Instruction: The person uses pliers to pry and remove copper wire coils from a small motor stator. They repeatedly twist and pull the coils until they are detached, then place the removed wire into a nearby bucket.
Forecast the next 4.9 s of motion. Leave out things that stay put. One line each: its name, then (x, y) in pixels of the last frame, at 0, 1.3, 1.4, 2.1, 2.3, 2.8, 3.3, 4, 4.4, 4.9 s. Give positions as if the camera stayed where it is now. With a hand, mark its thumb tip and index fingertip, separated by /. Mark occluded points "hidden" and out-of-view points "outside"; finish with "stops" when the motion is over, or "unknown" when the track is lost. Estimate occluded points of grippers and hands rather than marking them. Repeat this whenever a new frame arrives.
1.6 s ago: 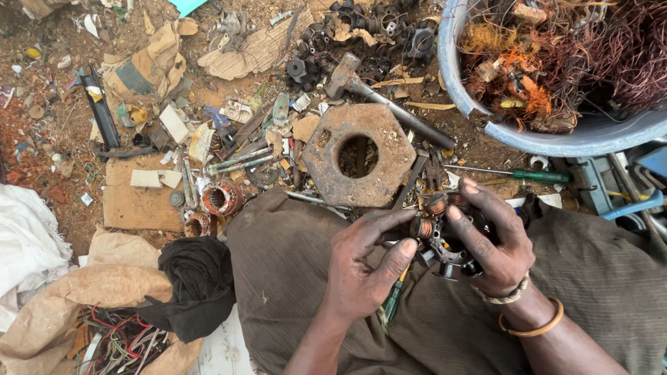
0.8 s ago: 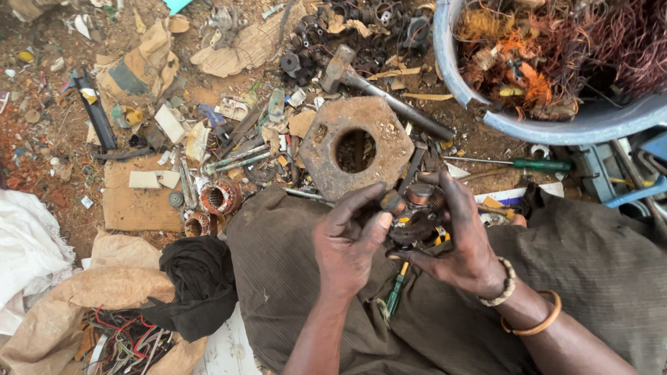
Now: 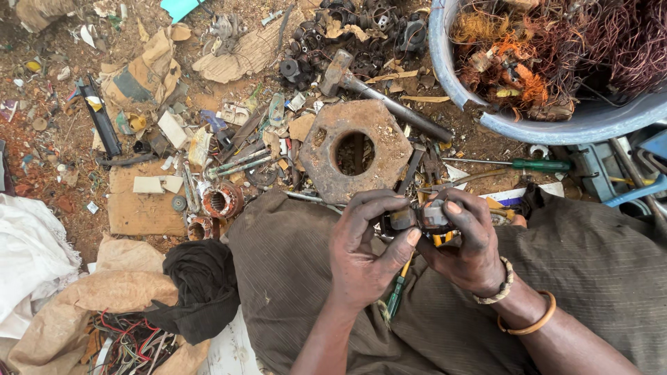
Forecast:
small motor stator with copper coils: (425, 219) (447, 236) (443, 226) (440, 232) (442, 229) (430, 225) (431, 228) (429, 225) (434, 220) (433, 219)
left hand: (415, 234)/(401, 202) (423, 261)/(416, 221) (417, 250)/(413, 218) (411, 255)/(404, 219) (412, 256)/(400, 221) (403, 242)/(391, 212) (402, 241)/(398, 216) (411, 236)/(391, 201) (408, 233)/(394, 203) (408, 234)/(398, 212)
right hand: (414, 233)/(449, 209) (464, 251)/(475, 206) (456, 251)/(476, 201) (437, 246)/(457, 237) (433, 235)/(478, 205) (431, 241)/(447, 191) (424, 238)/(447, 199) (424, 232)/(441, 199) (424, 231)/(451, 182) (424, 237)/(451, 182)

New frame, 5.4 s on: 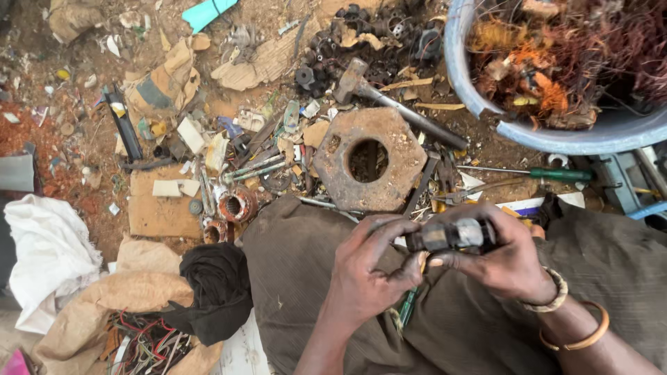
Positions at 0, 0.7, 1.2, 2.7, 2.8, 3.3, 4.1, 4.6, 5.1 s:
small motor stator with copper coils: (450, 236) (445, 243) (441, 224) (428, 217) (429, 224) (433, 229) (435, 236) (432, 237) (426, 239)
left hand: (422, 262)/(410, 222) (415, 258)/(405, 221) (402, 250)/(400, 211) (404, 237)/(399, 204) (413, 243)/(404, 208) (429, 244)/(412, 213) (405, 237)/(400, 229) (420, 257)/(413, 216) (423, 261)/(414, 220)
right hand: (437, 258)/(441, 221) (431, 299)/(446, 205) (436, 270)/(450, 178) (429, 235)/(452, 203) (430, 240)/(454, 210) (432, 244)/(450, 213) (430, 242)/(436, 207) (440, 253)/(458, 225) (439, 257)/(460, 242)

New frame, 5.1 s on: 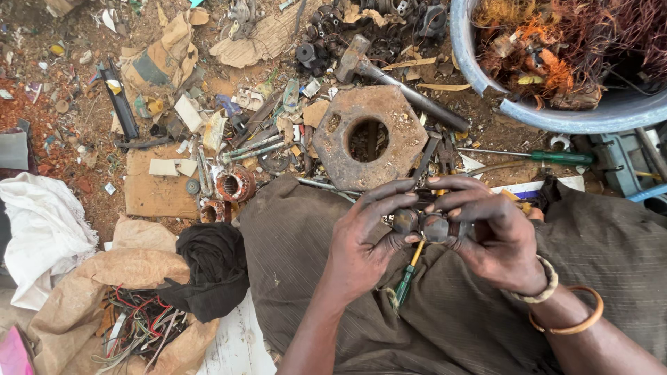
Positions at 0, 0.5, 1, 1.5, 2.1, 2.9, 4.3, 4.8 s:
small motor stator with copper coils: (425, 217) (436, 214) (433, 207) (442, 220) (445, 219) (444, 227) (400, 188) (379, 165)
left hand: (421, 238)/(414, 197) (407, 245)/(398, 210) (406, 233)/(393, 206) (416, 245)/(372, 194) (411, 255)/(409, 234) (415, 249)/(410, 223) (378, 200)/(372, 189) (370, 177)/(357, 150)
right hand: (437, 235)/(459, 219) (440, 251)/(449, 249) (424, 243)/(448, 214) (449, 229)/(453, 201) (447, 233)/(469, 232) (445, 238)/(454, 241) (451, 186)/(437, 165) (457, 223)/(461, 214)

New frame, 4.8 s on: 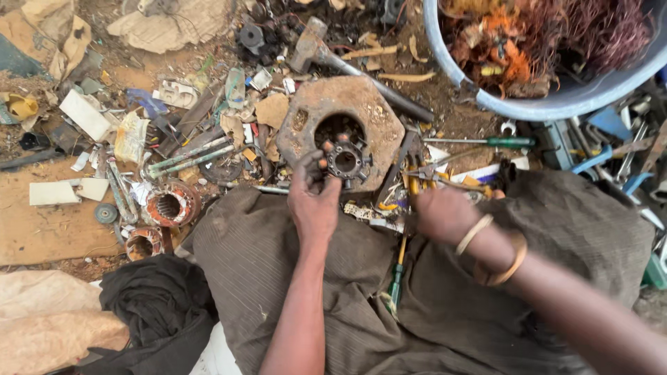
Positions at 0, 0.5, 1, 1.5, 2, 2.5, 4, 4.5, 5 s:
green-handled screwdriver with yellow shaft: (400, 262) (426, 278) (390, 229) (426, 168) (414, 181) (405, 219) hidden hidden (401, 210)
left hand: (336, 177)/(319, 149) (339, 189)/(321, 163) (346, 202)/(334, 147) (361, 204)/(342, 137) (361, 200)/(332, 141) (364, 204)/(331, 134) (353, 196)/(329, 145) (356, 197)/(326, 143) (369, 210)/(329, 146)
right hand: (417, 212)/(420, 202) (424, 236)/(432, 201) (382, 235)/(377, 213) (417, 173)/(416, 142) (423, 184)/(408, 166) (404, 223)/(390, 193) (402, 211)/(380, 208) (396, 222)/(389, 213) (412, 228)/(386, 208)

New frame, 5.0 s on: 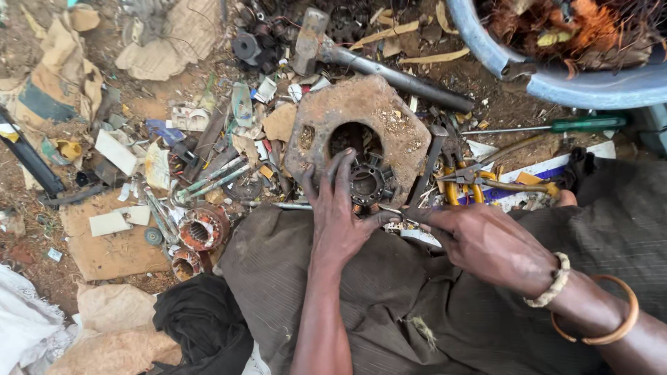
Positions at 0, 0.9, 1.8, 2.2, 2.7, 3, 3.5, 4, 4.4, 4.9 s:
small motor stator with copper coils: (365, 183) (364, 189) (358, 186) (359, 190) (359, 190) (355, 188) (351, 187) (353, 184) (348, 182) (340, 210)
green-handled screwdriver with yellow shaft: (436, 223) (434, 207) (432, 221) (438, 207) (426, 227) (425, 225) (429, 217) (424, 248) (424, 248) (388, 286)
left hand: (399, 219)/(348, 152) (398, 224)/(348, 158) (397, 220)/(337, 156) (397, 230)/(342, 153) (396, 232)/(345, 157) (395, 228)/(339, 151) (387, 228)/(338, 153) (385, 219)/(333, 150) (355, 174)/(339, 157) (311, 193)/(318, 169)
right hand: (450, 239)/(420, 216) (444, 241)/(404, 211) (408, 242)/(397, 217) (428, 242)/(406, 219) (420, 255)/(402, 233) (406, 248)/(394, 224) (407, 238)/(394, 219) (400, 247)/(389, 228) (401, 238)/(388, 213) (411, 255)/(402, 228)

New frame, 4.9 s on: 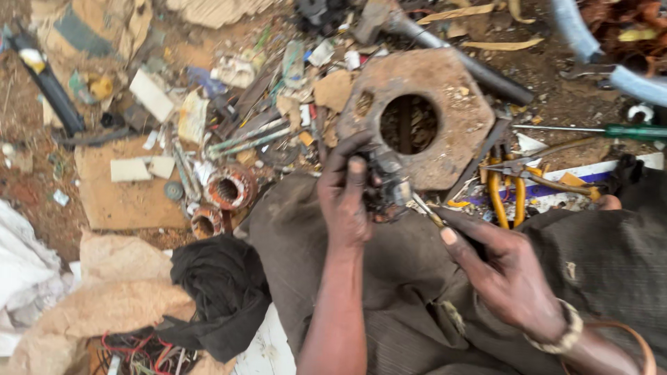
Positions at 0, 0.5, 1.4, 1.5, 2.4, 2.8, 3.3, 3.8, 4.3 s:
small motor stator with copper coils: (384, 183) (398, 180) (377, 185) (377, 184) (394, 178) (401, 178) (403, 180) stops
green-handled screwdriver with yellow shaft: (465, 248) (482, 232) (453, 239) (445, 239) (501, 184) stops
long-nose pliers with worn yellow handles: (537, 168) (537, 168) (537, 168) (537, 168) (537, 173) (571, 197) (493, 225) (472, 219) (466, 214)
left hand: (359, 161)/(365, 140) (383, 144)/(385, 135) (365, 154)/(361, 148) (360, 153)/(360, 148) (376, 140)/(384, 139) (381, 142)/(390, 138) (381, 142)/(387, 138) (386, 143)/(388, 138) (387, 148)/(389, 140)
right hand: (448, 239)/(440, 212) (470, 241)/(446, 207) (438, 242)/(423, 216) (434, 240)/(415, 210) (550, 194)/(553, 173) (560, 212)/(557, 197) (510, 251)/(500, 224) (518, 241)/(487, 192) (518, 235)/(491, 196)

